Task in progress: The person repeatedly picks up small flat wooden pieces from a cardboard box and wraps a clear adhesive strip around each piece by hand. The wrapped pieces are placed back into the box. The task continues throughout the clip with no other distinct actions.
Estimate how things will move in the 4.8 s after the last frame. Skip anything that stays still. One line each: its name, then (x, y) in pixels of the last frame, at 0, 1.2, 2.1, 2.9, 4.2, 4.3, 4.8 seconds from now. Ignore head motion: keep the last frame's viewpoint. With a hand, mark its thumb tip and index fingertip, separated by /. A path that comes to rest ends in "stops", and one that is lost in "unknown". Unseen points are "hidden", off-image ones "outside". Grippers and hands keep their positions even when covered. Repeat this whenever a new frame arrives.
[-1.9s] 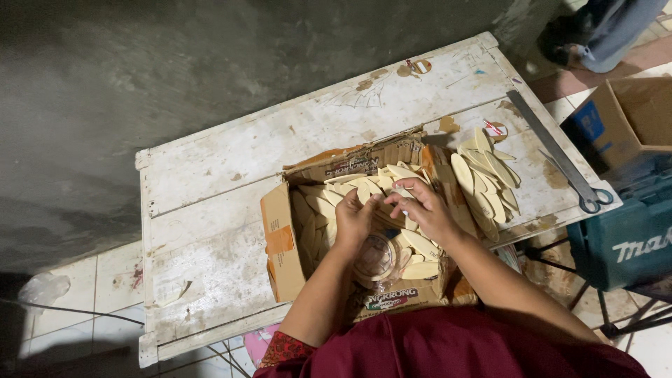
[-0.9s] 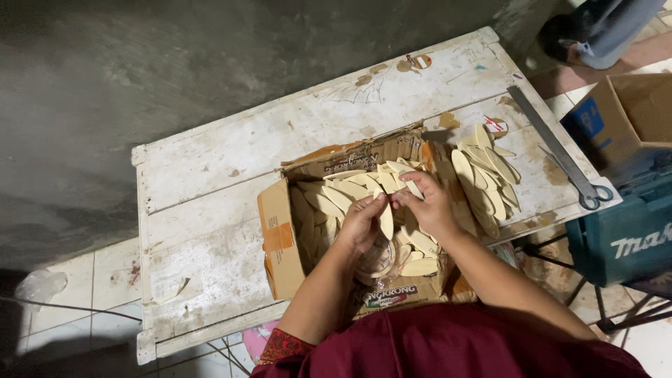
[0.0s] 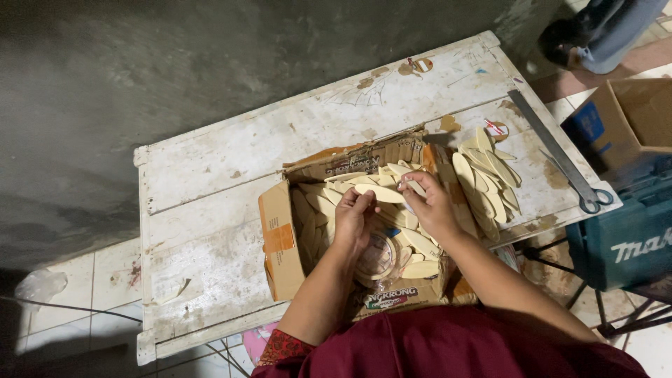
flat oval wooden piece: (379, 193) (376, 204) (373, 209) (380, 186) (380, 194) stops
roll of clear adhesive tape: (414, 202) (402, 207) (394, 201) (395, 197) (402, 206) stops
left hand: (373, 193)/(368, 193) (389, 198)/(388, 194) (382, 194)/(381, 194) (377, 168)/(382, 170) (384, 192)/(381, 186) (384, 191)/(383, 179) (384, 191)/(387, 181)
right hand: (405, 194)/(404, 178) (391, 213)/(377, 186) (394, 197)/(392, 177) (390, 175)/(387, 168) (389, 193)/(390, 194) (385, 189)/(386, 192) (384, 189)/(386, 193)

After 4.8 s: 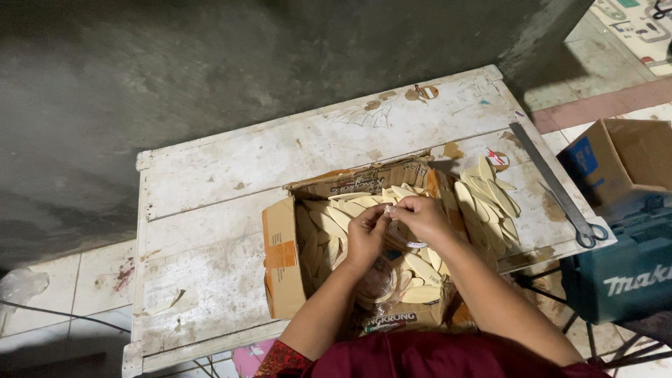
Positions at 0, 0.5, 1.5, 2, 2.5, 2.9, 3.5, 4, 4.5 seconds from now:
flat oval wooden piece: (384, 218) (385, 219) (384, 223) (379, 222) (383, 230) stops
left hand: (388, 214)/(391, 205) (389, 213)/(392, 203) (383, 211)/(388, 210) (375, 209)/(381, 209) stops
right hand: (389, 212)/(390, 216) (388, 212)/(391, 216) (392, 216)/(390, 219) (385, 235)/(387, 208) (396, 236)/(385, 222) stops

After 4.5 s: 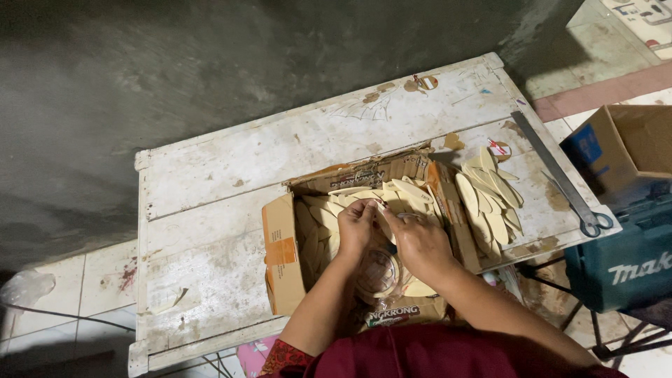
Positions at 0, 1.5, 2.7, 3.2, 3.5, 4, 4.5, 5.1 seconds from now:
flat oval wooden piece: (384, 223) (392, 212) (385, 209) (391, 212) (389, 209) (390, 207) (390, 201) (389, 202)
roll of clear adhesive tape: (413, 225) (420, 213) (419, 212) (419, 217) (414, 225) (410, 222) (409, 223) hidden
left hand: (372, 202)/(378, 203) (381, 204)/(379, 202) (374, 206)/(376, 205) (386, 208)/(376, 203) (384, 210)/(377, 206) (378, 211)/(374, 202) (388, 214)/(379, 200) (387, 213)/(377, 202)
right hand: (397, 231)/(386, 215) (396, 226)/(394, 205) (397, 226)/(390, 207) (393, 231)/(391, 202) (399, 223)/(394, 207) (405, 224)/(402, 215) (393, 209)/(402, 209) (394, 210)/(401, 211)

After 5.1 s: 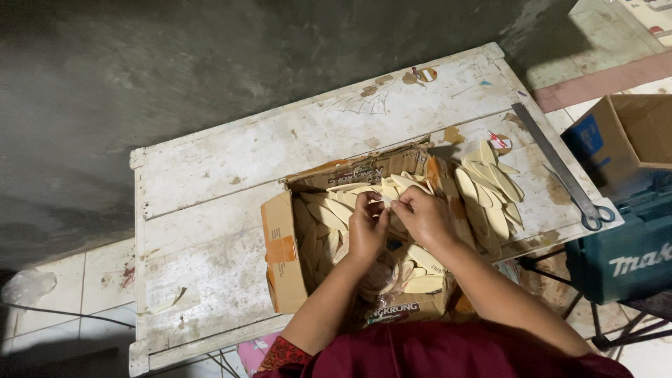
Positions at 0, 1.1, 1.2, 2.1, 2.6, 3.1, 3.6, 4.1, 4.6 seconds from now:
flat oval wooden piece: (388, 198) (389, 199) (389, 199) (390, 199) (393, 218) (388, 218) (382, 218) stops
left hand: (386, 210)/(376, 199) (388, 208)/(378, 201) (389, 208)/(378, 201) (391, 211)/(379, 199) (384, 199)/(383, 205) (378, 197)/(377, 205) (369, 196)/(370, 203) stops
right hand: (393, 207)/(401, 207) (393, 206)/(404, 205) (392, 205)/(404, 206) (395, 203)/(394, 202) (393, 211)/(393, 203) (396, 214)/(395, 213) (393, 220)/(380, 209) (394, 225)/(381, 209) (394, 228)/(381, 211)

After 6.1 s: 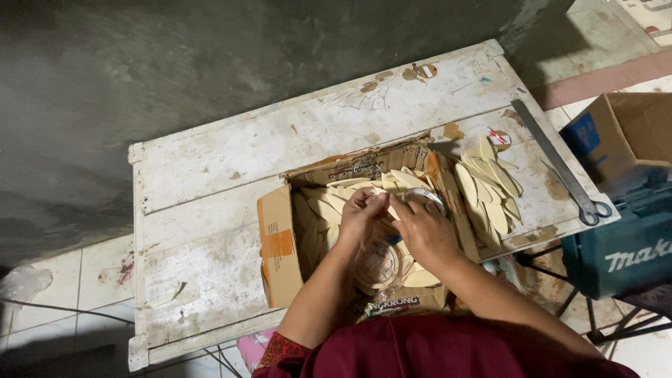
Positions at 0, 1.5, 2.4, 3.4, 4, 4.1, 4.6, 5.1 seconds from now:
roll of clear adhesive tape: (423, 205) (419, 220) stops
left hand: (386, 195)/(379, 190) (380, 193)/(378, 206) (376, 195)/(372, 206) (374, 194)/(371, 195) (375, 192)/(373, 193) (374, 194)/(372, 195) (372, 194)/(371, 198) (380, 197)/(372, 205)

